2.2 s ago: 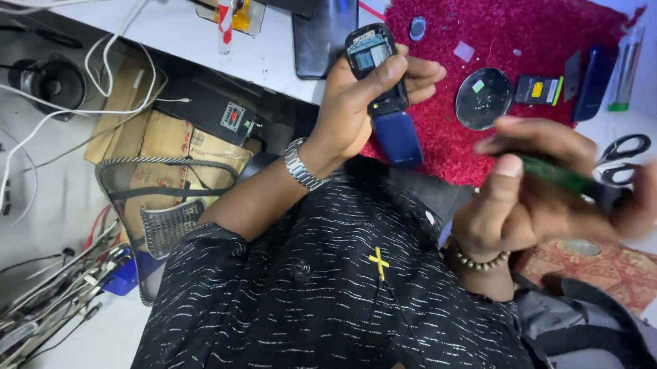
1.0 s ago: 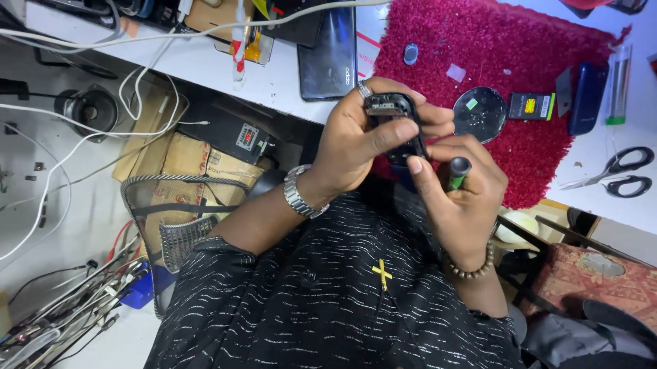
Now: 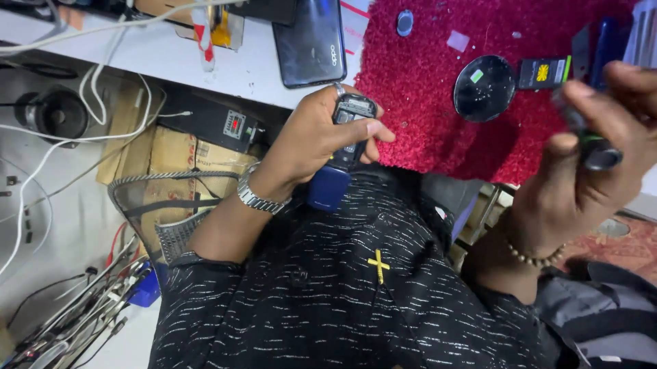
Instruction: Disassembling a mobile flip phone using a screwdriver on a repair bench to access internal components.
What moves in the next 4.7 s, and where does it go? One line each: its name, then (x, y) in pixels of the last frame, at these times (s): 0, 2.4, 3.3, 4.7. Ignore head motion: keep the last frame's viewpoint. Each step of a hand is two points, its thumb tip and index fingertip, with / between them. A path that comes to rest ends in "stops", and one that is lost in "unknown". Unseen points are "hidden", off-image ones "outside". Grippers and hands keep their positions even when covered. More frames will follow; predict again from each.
blue flip phone: (342, 159) (350, 137) (346, 142) (344, 144)
green screwdriver: (585, 135) outside (480, 119) hidden
left hand: (384, 124)/(382, 124) (387, 127)/(384, 121) (389, 132)/(371, 127) (379, 123)/(372, 103)
right hand: (570, 139)/(573, 91) outside (463, 116)/(563, 122) (394, 159)/(379, 138)

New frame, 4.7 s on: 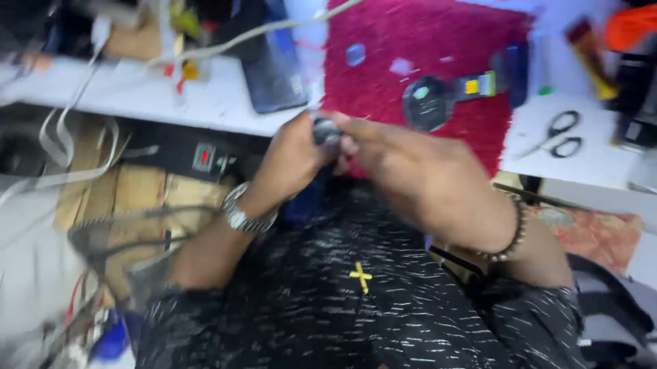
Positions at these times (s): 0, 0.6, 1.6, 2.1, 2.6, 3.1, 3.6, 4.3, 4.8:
blue flip phone: (318, 164) (319, 173) (317, 176) (327, 195) (330, 192) (337, 189) (335, 184) (389, 140) (352, 164)
green screwdriver: hidden (371, 133) (386, 123) (493, 165) (408, 178) hidden hidden (401, 205) (371, 234)
left hand: (348, 142)/(340, 125) (349, 136)/(342, 131) (351, 138)/(343, 132) (346, 158)/(358, 152) (335, 142)/(346, 130) (344, 154)/(343, 144) (336, 141)/(339, 133) (330, 155)/(320, 117) (367, 182)/(376, 221)
right hand: (365, 171)/(350, 153) (340, 152)/(383, 127) (345, 138)/(393, 105) (479, 146)/(505, 126) (391, 170)/(390, 166) (351, 175)/(349, 178) (354, 169)/(357, 186) (406, 144)/(399, 151) (374, 176)/(362, 181)

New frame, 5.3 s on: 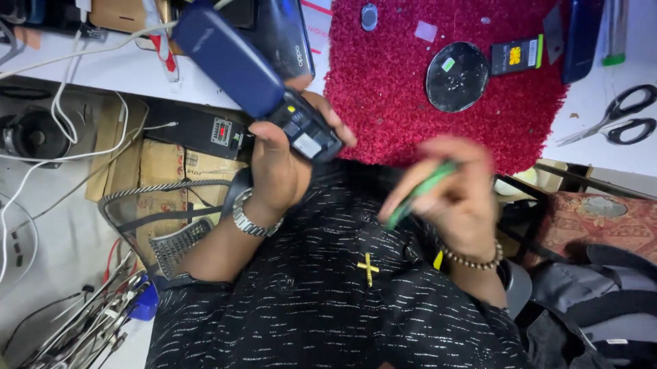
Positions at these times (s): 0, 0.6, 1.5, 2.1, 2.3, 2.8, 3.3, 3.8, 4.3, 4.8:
blue flip phone: (277, 103) (317, 100) (336, 72) (343, 58) (345, 40) (343, 31) (345, 31) (346, 31) (347, 29) (350, 43)
green screwdriver: (419, 192) (587, 129) (569, 108) (405, 167) (488, 157) (559, 116) (559, 111) (560, 106) (567, 111) (525, 185)
round black dish: (456, 77) (456, 77) (529, 57) (401, 114) stops
left hand: (262, 131)/(313, 80) (304, 115)/(355, 97) (339, 81)/(364, 78) (305, 66)/(381, 61) (315, 41)/(371, 15) (313, 31)/(372, 23) (318, 31)/(373, 21) (319, 29)/(375, 21) (319, 30)/(375, 20) (314, 40)/(385, 33)
right hand: (415, 201)/(426, 145) (600, 115)/(614, 129) (563, 72)/(537, 96) (381, 170)/(402, 125) (457, 140)/(469, 135) (537, 117)/(625, 160) (541, 109)/(622, 149) (543, 103)/(620, 143) (548, 107)/(627, 152) (556, 184)/(497, 152)

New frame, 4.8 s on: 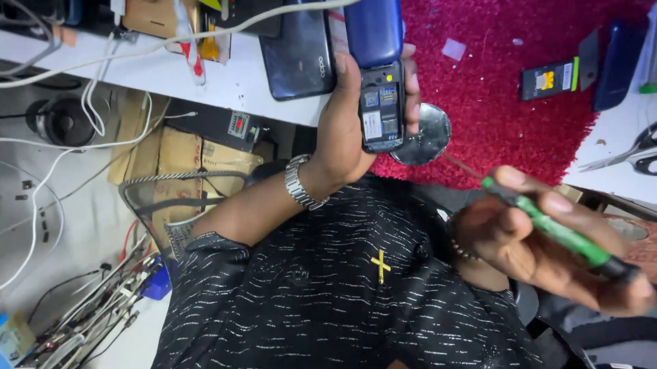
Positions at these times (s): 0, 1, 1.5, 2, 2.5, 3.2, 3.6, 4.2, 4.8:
blue flip phone: (378, 64) (363, 61) (360, 60) (360, 60) (361, 60) (369, 63) (372, 61) (377, 66) (366, 58)
green screwdriver: (544, 222) (487, 194) (490, 195) (485, 191) (481, 194) (462, 169) (451, 164) (438, 172) (441, 169)
left hand: (342, 61)/(414, 54) (329, 54)/(404, 59) (329, 54)/(405, 59) (330, 51)/(400, 52) (333, 51)/(402, 50) (343, 53)/(404, 52) (343, 50)/(406, 50) (344, 58)/(412, 57) (333, 44)/(398, 44)
right hand: (577, 224)/(518, 186) (566, 228)/(483, 181) (491, 202)/(548, 225) (471, 189)/(548, 239) (468, 193)/(547, 242) (456, 165)/(501, 166) (447, 178)/(461, 163) (424, 185)/(458, 198) (433, 169)/(473, 187)

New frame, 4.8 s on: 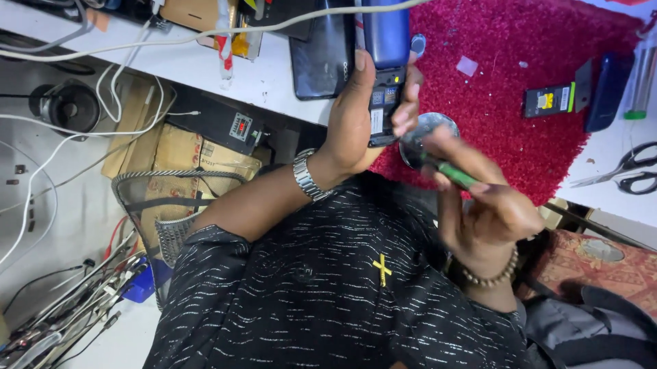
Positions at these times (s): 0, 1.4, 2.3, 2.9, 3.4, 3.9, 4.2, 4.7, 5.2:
blue flip phone: (388, 70) (396, 75) (395, 82) (390, 73) (403, 74) (409, 81) (409, 80) (415, 82) (418, 83)
green screwdriver: (454, 174) (649, 161) (627, 158) (594, 105) outside (588, 140) (588, 135) (591, 163) (538, 161)
black and green phone battery: (549, 100) (549, 100) (549, 100) (571, 75) (557, 77) stops
left hand: (361, 55)/(417, 60) (412, 100)/(426, 56) (410, 104)/(424, 69) (405, 97)/(420, 65) (395, 80)/(430, 65) (393, 76)/(436, 77) (394, 75)/(436, 76) (392, 77)/(443, 78) (391, 77)/(445, 96)
right hand: (445, 174)/(484, 191) (651, 156)/outside (610, 143)/outside (559, 92)/(592, 71) (647, 179)/outside (584, 124)/outside (574, 120)/outside (586, 162)/outside (516, 152)/(620, 206)

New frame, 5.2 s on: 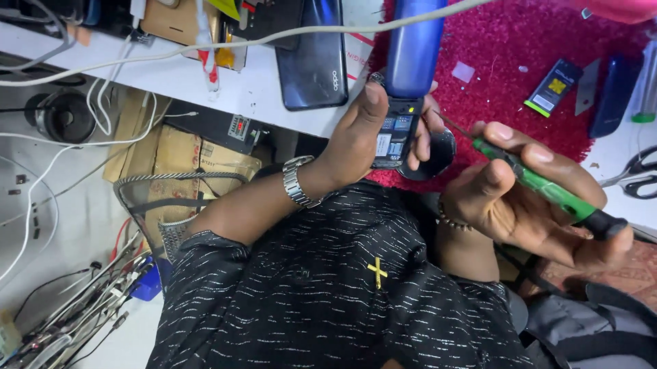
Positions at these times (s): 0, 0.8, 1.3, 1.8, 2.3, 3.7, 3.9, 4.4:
green screwdriver: (534, 179) (498, 164) (502, 162) (510, 151) (544, 104) (553, 101) (554, 101) (541, 137)
left hand: (377, 91)/(438, 105) (379, 89)/(437, 127) (379, 91)/(435, 124) (405, 108)/(428, 88) (404, 112)/(436, 99) (427, 117)/(428, 111) (428, 117)/(429, 112) (437, 124)/(429, 64)
right hand: (512, 167)/(618, 235) (521, 188)/(519, 160) (536, 193)/(528, 162) (496, 144)/(602, 187) (532, 107)/(649, 102) (545, 96)/outside (544, 94)/outside (526, 121)/(642, 160)

